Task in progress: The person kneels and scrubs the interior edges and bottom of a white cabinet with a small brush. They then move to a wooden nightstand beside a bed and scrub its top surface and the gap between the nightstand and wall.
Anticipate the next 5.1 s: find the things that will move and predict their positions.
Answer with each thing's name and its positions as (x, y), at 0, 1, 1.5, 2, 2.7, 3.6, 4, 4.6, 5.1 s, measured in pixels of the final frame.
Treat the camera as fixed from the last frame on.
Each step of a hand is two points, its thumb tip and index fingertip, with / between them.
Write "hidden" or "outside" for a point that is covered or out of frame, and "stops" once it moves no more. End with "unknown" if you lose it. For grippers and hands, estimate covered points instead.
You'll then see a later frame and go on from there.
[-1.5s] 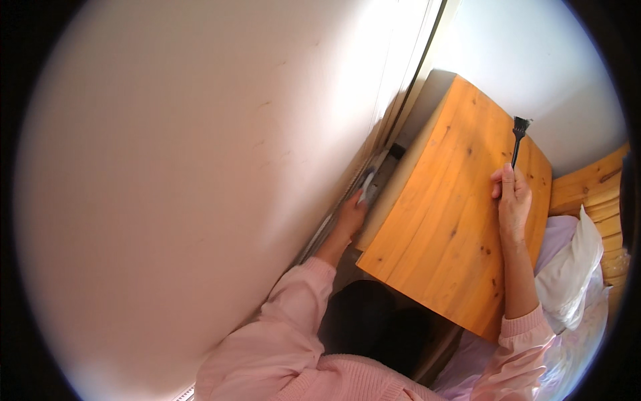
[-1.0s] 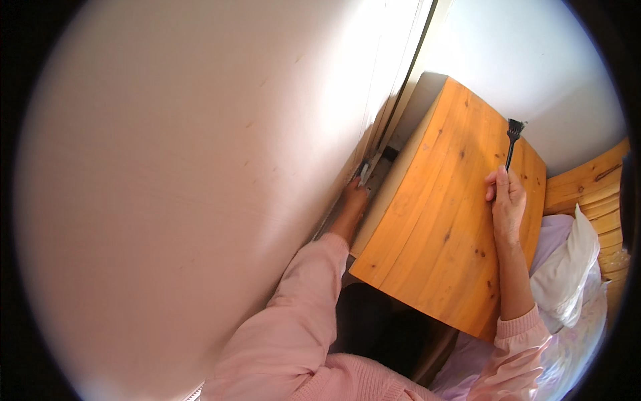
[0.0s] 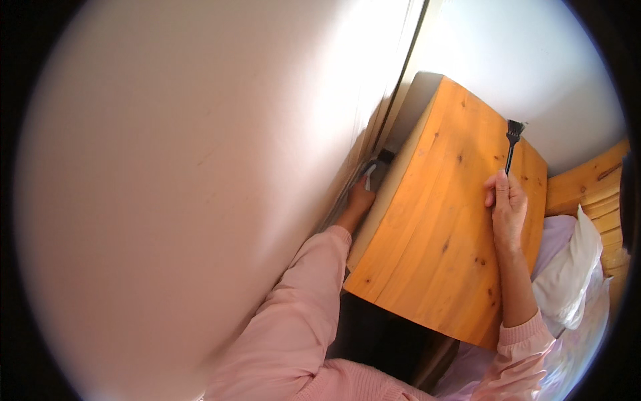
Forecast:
white and blue scrub brush: (369, 177) (411, 125) (346, 226) (371, 164) (355, 189) (372, 173) (380, 171) (368, 187) (357, 191)
left hand: (370, 191)/(363, 176) (392, 142)/(398, 133) (331, 241)/(335, 233) (371, 175)/(367, 162) (360, 201)/(358, 188) (381, 180)/(376, 168) (380, 174)/(380, 162) (368, 194)/(364, 185) (363, 202)/(359, 186)

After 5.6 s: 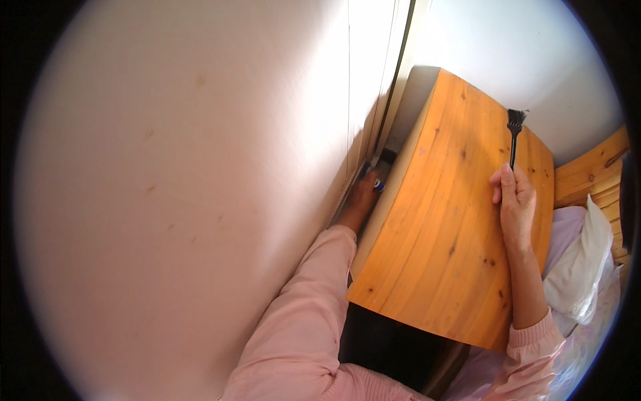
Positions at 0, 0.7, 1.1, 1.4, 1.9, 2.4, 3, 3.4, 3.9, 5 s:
white and blue scrub brush: (374, 179) (322, 284) (343, 237) (325, 275) (346, 221) (317, 275) (326, 280) (335, 247) (310, 285) (330, 255)
small black brush: (513, 144) (511, 129) (511, 128) (509, 127) (510, 126) (506, 125) hidden hidden hidden (508, 120)
left hand: (377, 190)/(376, 176) (322, 293)/(326, 278) (344, 245)/(345, 233) (329, 277)/(326, 267) (353, 224)/(348, 217) (323, 275)/(318, 268) (326, 281)/(325, 272) (342, 239)/(339, 231) (319, 284)/(316, 280) (327, 260)/(330, 251)
right hand: (507, 165)/(496, 185) (503, 152)/(494, 169) (502, 149)/(494, 166) (502, 148)/(493, 167) (502, 148)/(493, 163) (498, 141)/(490, 156) (506, 147)/(495, 165) (503, 144)/(494, 162) (500, 142)/(490, 157) (501, 131)/(493, 147)

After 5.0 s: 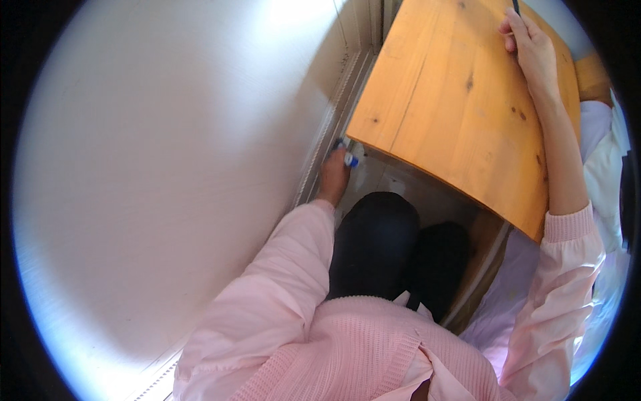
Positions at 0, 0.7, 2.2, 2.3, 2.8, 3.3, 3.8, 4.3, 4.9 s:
white and blue scrub brush: (347, 155) (371, 129) (332, 189) (333, 180) (343, 163) (378, 95) (388, 57) (386, 69) (333, 178)
small black brush: (515, 4) (526, 13) (507, 3) (509, 6) outside (519, 5) (520, 6) (517, 1) hidden
left hand: (344, 161)/(346, 151) (369, 134)/(369, 120) (337, 190)/(334, 179) (337, 183)/(335, 172) (351, 164)/(346, 154) (382, 98)/(379, 84) (395, 56)/(388, 46) (382, 74)/(384, 64) (337, 177)/(336, 171)
right hand: (509, 13)/(504, 30) (521, 31)/(515, 46) (506, 8)/(501, 25) (507, 8)/(502, 26) (504, 10)/(500, 26) (515, 19)/(508, 36) (516, 23)/(510, 39) (513, 17)/(508, 36) (507, 2)/(503, 20)

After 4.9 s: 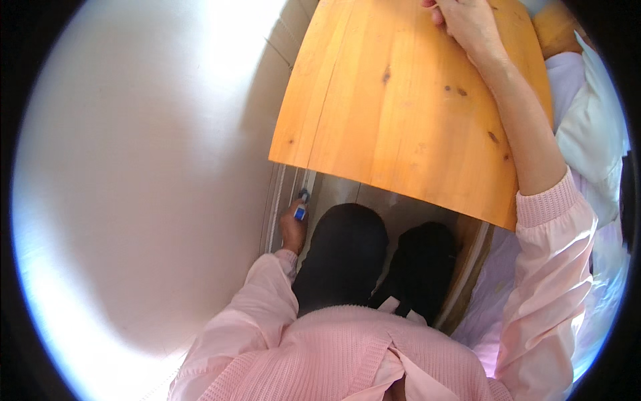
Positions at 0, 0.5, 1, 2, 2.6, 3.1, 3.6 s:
white and blue scrub brush: (301, 208) (310, 181) (320, 155) (300, 190) (290, 248) (299, 175) (293, 218)
left hand: (304, 206)/(302, 200) (324, 160)/(320, 160) (326, 157)/(322, 153) (308, 189)/(305, 186) (298, 248)/(292, 249) (310, 176)/(307, 174) (300, 221)/(294, 227)
right hand: outside/(431, 3) outside/(448, 6) unknown

